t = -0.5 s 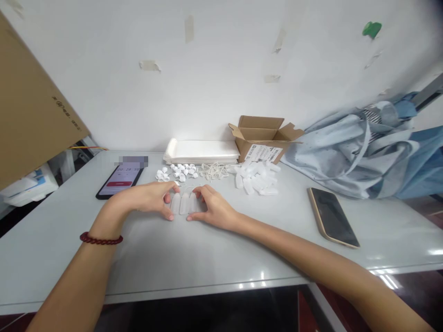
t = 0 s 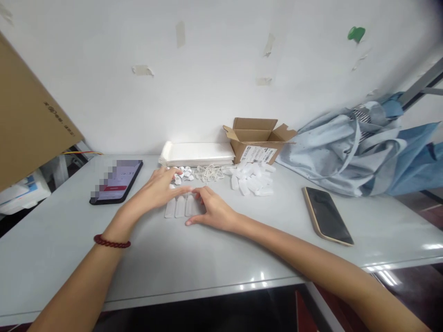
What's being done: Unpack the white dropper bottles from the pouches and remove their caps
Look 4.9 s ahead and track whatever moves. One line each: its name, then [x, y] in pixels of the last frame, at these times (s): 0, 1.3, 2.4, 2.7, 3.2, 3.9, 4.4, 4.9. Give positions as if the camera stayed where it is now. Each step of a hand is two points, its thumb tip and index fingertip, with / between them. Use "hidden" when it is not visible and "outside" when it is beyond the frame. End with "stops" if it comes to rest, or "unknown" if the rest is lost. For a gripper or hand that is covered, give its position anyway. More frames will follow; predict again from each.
clear plastic case: hidden hidden [230, 184] [230, 186] [221, 189] [217, 192] stops
small white swab stick: hidden [182, 165] [201, 181] [201, 180] [201, 187] [211, 196] [210, 190] hidden
left hand: [191, 189]/[183, 177] [193, 166]/[190, 161] [206, 177]/[202, 177] [209, 177]/[202, 178] [214, 181]/[209, 181] [215, 188]/[214, 194] [214, 188]/[214, 193] [214, 189]/[214, 188]
right hand: [187, 228]/[190, 195] [236, 175]/[234, 167] [229, 178]/[232, 173] [230, 188]/[232, 186] [223, 195]/[221, 189] [211, 197]/[212, 190] [212, 197]/[214, 194] [215, 196]/[211, 193]

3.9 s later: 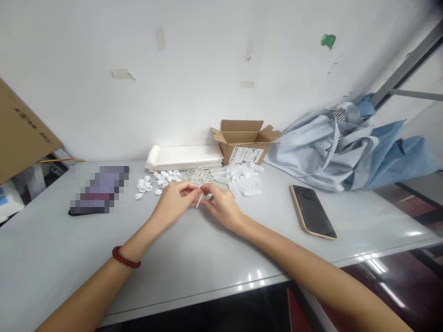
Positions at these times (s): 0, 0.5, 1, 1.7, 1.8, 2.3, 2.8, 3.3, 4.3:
clear plastic case: [205, 196] [201, 195] [203, 194] [203, 191] [204, 190] [205, 192] [205, 195] [186, 207] [184, 212]
left hand: [202, 191]/[202, 197] [201, 192]/[202, 196] [201, 192]/[202, 192] [198, 194]/[200, 193] [198, 195]/[200, 190] [207, 202]/[210, 186] [207, 202]/[211, 186] [185, 215]/[188, 196] [181, 219]/[187, 202]
right hand: [199, 201]/[200, 194] [200, 200]/[202, 197] [204, 199]/[199, 196] [204, 195]/[201, 189] [205, 194]/[201, 189] [204, 189]/[200, 188] [203, 190]/[197, 192] [193, 214]/[187, 203] [189, 224]/[184, 209]

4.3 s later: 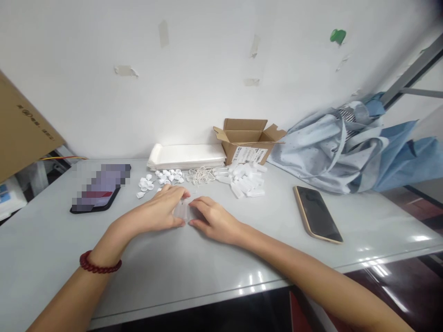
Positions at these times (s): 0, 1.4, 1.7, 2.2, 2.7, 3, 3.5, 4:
clear plastic case: hidden hidden [218, 185] [216, 181] [214, 182] [212, 182] stops
left hand: [182, 218]/[189, 201] [204, 178]/[211, 179] [193, 171]/[205, 164] [185, 182]/[201, 176] [187, 184]/[201, 176] [190, 186]/[203, 178] [193, 187]/[206, 182] [190, 183]/[201, 180]
right hand: [191, 223]/[186, 208] [222, 185]/[221, 183] [221, 188]/[218, 188] [215, 185]/[215, 179] [212, 187]/[212, 176] [211, 188]/[210, 176] [211, 190]/[205, 178] [210, 189]/[207, 179]

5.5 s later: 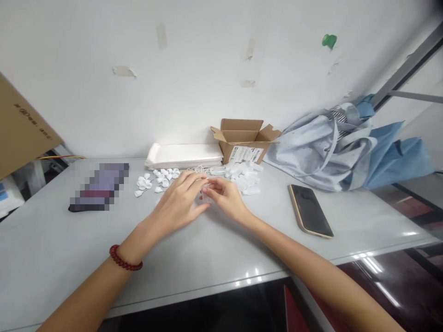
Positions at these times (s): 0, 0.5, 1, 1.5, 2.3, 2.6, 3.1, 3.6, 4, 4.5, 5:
clear plastic case: [205, 191] [195, 203] [191, 205] stops
clear plastic case: hidden hidden hidden hidden [225, 189] [218, 189] [207, 186] [202, 187] stops
left hand: [207, 200]/[213, 184] [195, 212]/[199, 193] [191, 215]/[196, 200] [186, 181]/[192, 178] [179, 183]/[193, 173] [180, 177]/[191, 169] [196, 179]/[194, 176] [200, 182]/[199, 182] [199, 181]/[199, 183] [203, 185]/[203, 185] [204, 188]/[206, 190]
right hand: [203, 190]/[202, 184] [199, 200]/[196, 199] [197, 211]/[194, 205] [220, 185]/[218, 182] [229, 190]/[228, 189] [220, 192]/[219, 187] [207, 191]/[206, 186] [202, 193]/[200, 183] [202, 193]/[197, 183] [203, 192]/[200, 182] [201, 195]/[198, 189]

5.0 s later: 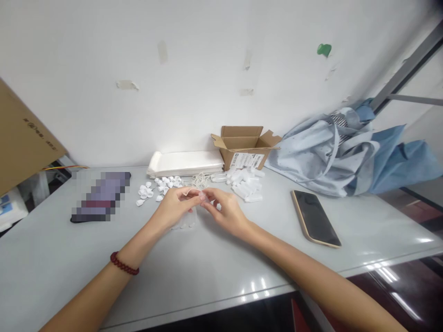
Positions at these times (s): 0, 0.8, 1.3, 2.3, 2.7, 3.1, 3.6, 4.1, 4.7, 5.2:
clear plastic case: [203, 197] [206, 201] [207, 202] [204, 208] [199, 214] stops
left hand: [206, 197]/[207, 199] [210, 208]/[213, 193] [209, 208]/[212, 193] [207, 219]/[207, 192] [203, 224]/[205, 199] [205, 226]/[205, 200] [187, 189]/[190, 190] [184, 195]/[198, 194] [188, 193]/[202, 190] [199, 193]/[211, 191]
right hand: [203, 203]/[199, 197] [207, 192]/[201, 193] [207, 194]/[202, 195] [206, 205]/[204, 207] [205, 211]/[204, 211] [205, 212]/[204, 211] [220, 189]/[218, 188] [245, 176]/[233, 170] [243, 176]/[234, 173] [243, 177]/[235, 175]

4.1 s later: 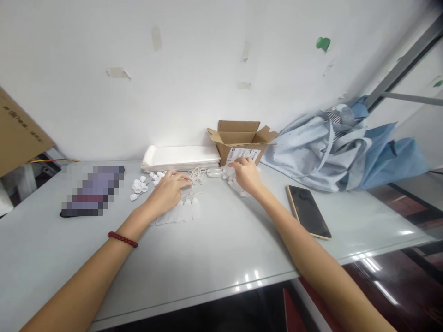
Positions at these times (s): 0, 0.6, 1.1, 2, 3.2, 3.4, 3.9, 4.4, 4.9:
small white swab stick: hidden hidden hidden [190, 170] [202, 173] [205, 172] hidden hidden hidden
left hand: [179, 189]/[194, 189] [183, 188]/[197, 185] [194, 187]/[206, 186] [181, 180]/[192, 170] [195, 189]/[206, 180] [195, 188]/[204, 182] [201, 184]/[199, 187] [202, 184]/[206, 188] [193, 187]/[198, 177]
right hand: [241, 171]/[229, 165] [239, 172]/[230, 168] [239, 172]/[231, 170] [241, 173]/[229, 169] [206, 188]/[200, 175] [205, 188]/[200, 178] [203, 190]/[200, 182] [200, 191]/[202, 180] [202, 190]/[206, 181]

